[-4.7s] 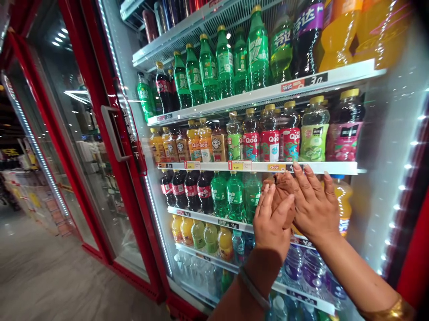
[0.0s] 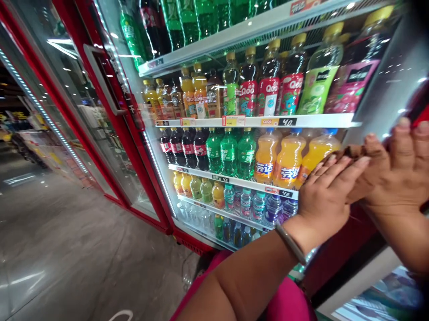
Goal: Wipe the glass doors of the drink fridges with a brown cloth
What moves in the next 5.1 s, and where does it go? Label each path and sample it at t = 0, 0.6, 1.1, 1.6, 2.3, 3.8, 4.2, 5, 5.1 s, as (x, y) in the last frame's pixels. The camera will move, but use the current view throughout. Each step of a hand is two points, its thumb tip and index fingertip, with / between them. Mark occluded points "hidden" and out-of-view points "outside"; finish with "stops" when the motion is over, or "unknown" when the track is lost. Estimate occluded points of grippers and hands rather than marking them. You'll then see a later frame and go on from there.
brown cloth: (355, 174) (357, 165) (340, 176) (353, 161) (362, 159) (338, 201) (332, 186) (330, 198) (329, 197)
left hand: (343, 188)/(362, 161) (330, 175)/(362, 146) (310, 183)/(334, 156) (325, 173)/(376, 149) (322, 173)/(378, 152) (322, 213)/(344, 202) (309, 200)/(333, 185) (325, 221)/(341, 204) (326, 222)/(342, 205)
right hand: (360, 155)/(368, 134) (362, 156)/(370, 131) (357, 156)/(360, 133) (356, 154)/(362, 129) (373, 159)/(412, 128) (340, 199)/(363, 185) stops

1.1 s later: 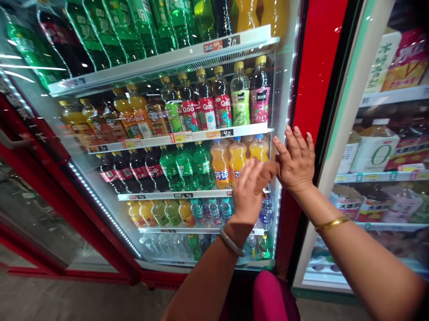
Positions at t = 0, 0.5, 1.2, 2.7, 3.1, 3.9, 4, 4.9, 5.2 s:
brown cloth: (267, 173) (270, 161) (275, 158) (275, 191) (268, 181) (271, 190) (270, 189) (258, 176) (260, 194)
left hand: (253, 183)/(258, 160) (259, 172)/(277, 151) (257, 173)/(278, 153) (268, 204)/(277, 192) (257, 197)/(267, 180) (272, 210)/(277, 193) (273, 211)/(278, 194) (257, 191)/(264, 174) (256, 205)/(262, 190)
right hand: (276, 155)/(272, 138) (274, 154)/(272, 135) (284, 155)/(294, 133) (278, 189)/(285, 175) stops

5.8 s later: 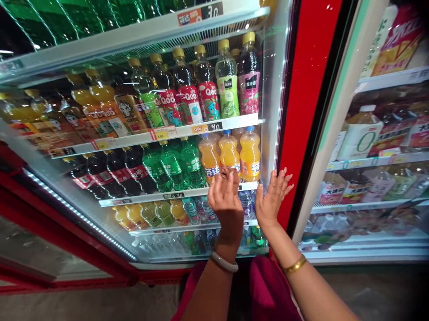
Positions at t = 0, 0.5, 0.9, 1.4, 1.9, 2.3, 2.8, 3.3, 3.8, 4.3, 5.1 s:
brown cloth: (226, 177) (221, 185) (202, 187) (202, 192) (196, 199) (200, 192) (176, 202) (176, 185) (173, 180) (172, 185) (142, 193)
left hand: (234, 193)/(236, 177) (228, 201)/(227, 187) (212, 203)/(210, 189) (204, 207)/(196, 191) (188, 217)/(180, 198) (175, 208)/(165, 190) (171, 210)/(162, 193) (163, 208)/(153, 190) (169, 210)/(159, 195) (158, 214)/(151, 194) (152, 217)/(142, 200)
right hand: (261, 185)/(276, 170) (250, 190)/(268, 177) (241, 194)/(261, 180) (204, 213)/(201, 194) (196, 212)/(197, 193) (204, 203)/(192, 189) (186, 213)/(172, 202) (181, 203)/(163, 193) (179, 196)/(160, 189) (179, 199)/(161, 191) (151, 207)/(132, 200)

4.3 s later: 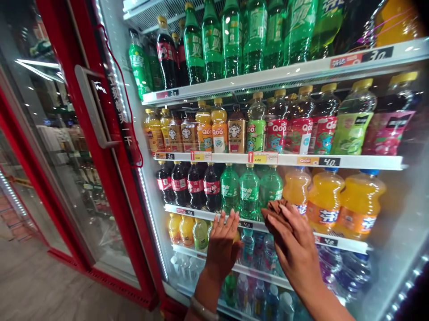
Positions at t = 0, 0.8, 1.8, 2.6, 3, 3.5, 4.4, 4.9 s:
brown cloth: (276, 216) (235, 212) (286, 223) (313, 247) (292, 238) (308, 245) (393, 246) (398, 264)
left hand: (244, 243)/(239, 216) (232, 242)/(226, 219) (261, 246)/(257, 225) (274, 244)/(264, 223) (274, 244)/(263, 224) (290, 250)/(283, 229) (309, 251)/(305, 228) (308, 252)/(305, 228)
right hand: (279, 235)/(270, 220) (241, 232)/(230, 219) (284, 243)/(279, 227) (314, 268)/(308, 252) (300, 260)/(290, 243) (315, 260)/(311, 242) (379, 262)/(379, 245) (390, 280)/(388, 261)

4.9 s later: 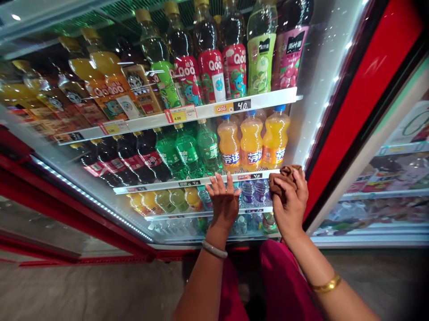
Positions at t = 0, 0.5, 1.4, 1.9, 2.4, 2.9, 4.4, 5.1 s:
brown cloth: (282, 181) (274, 178) (248, 191) (251, 185) (261, 177) (266, 172) (285, 187) (292, 180)
left hand: (237, 191)/(229, 176) (237, 192)/(230, 176) (235, 193)/(230, 177) (237, 193)/(230, 178) (238, 196)/(237, 181) (247, 193)/(240, 179) (251, 192)/(245, 176) (254, 193)/(245, 175)
right hand: (278, 193)/(275, 181) (270, 191)/(266, 180) (251, 204)/(241, 196) (254, 203)/(244, 194) (260, 193)/(249, 184) (262, 189)/(255, 179) (283, 200)/(277, 191) (283, 192)/(283, 181)

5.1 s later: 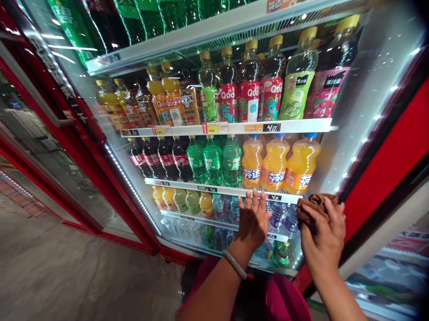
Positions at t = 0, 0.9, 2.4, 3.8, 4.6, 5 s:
brown cloth: (315, 210) (292, 225) (291, 210) (299, 218) (269, 203) (279, 202)
left hand: (269, 213)/(263, 192) (268, 216)/(265, 196) (265, 221)/(265, 204) (258, 224)/(263, 210) (247, 213)/(248, 195) (255, 220)/(247, 198)
right hand: (303, 220)/(304, 208) (290, 237)/(286, 225) (284, 225)/(280, 211) (293, 231)/(288, 217) (265, 220)/(256, 206) (271, 215)/(275, 199)

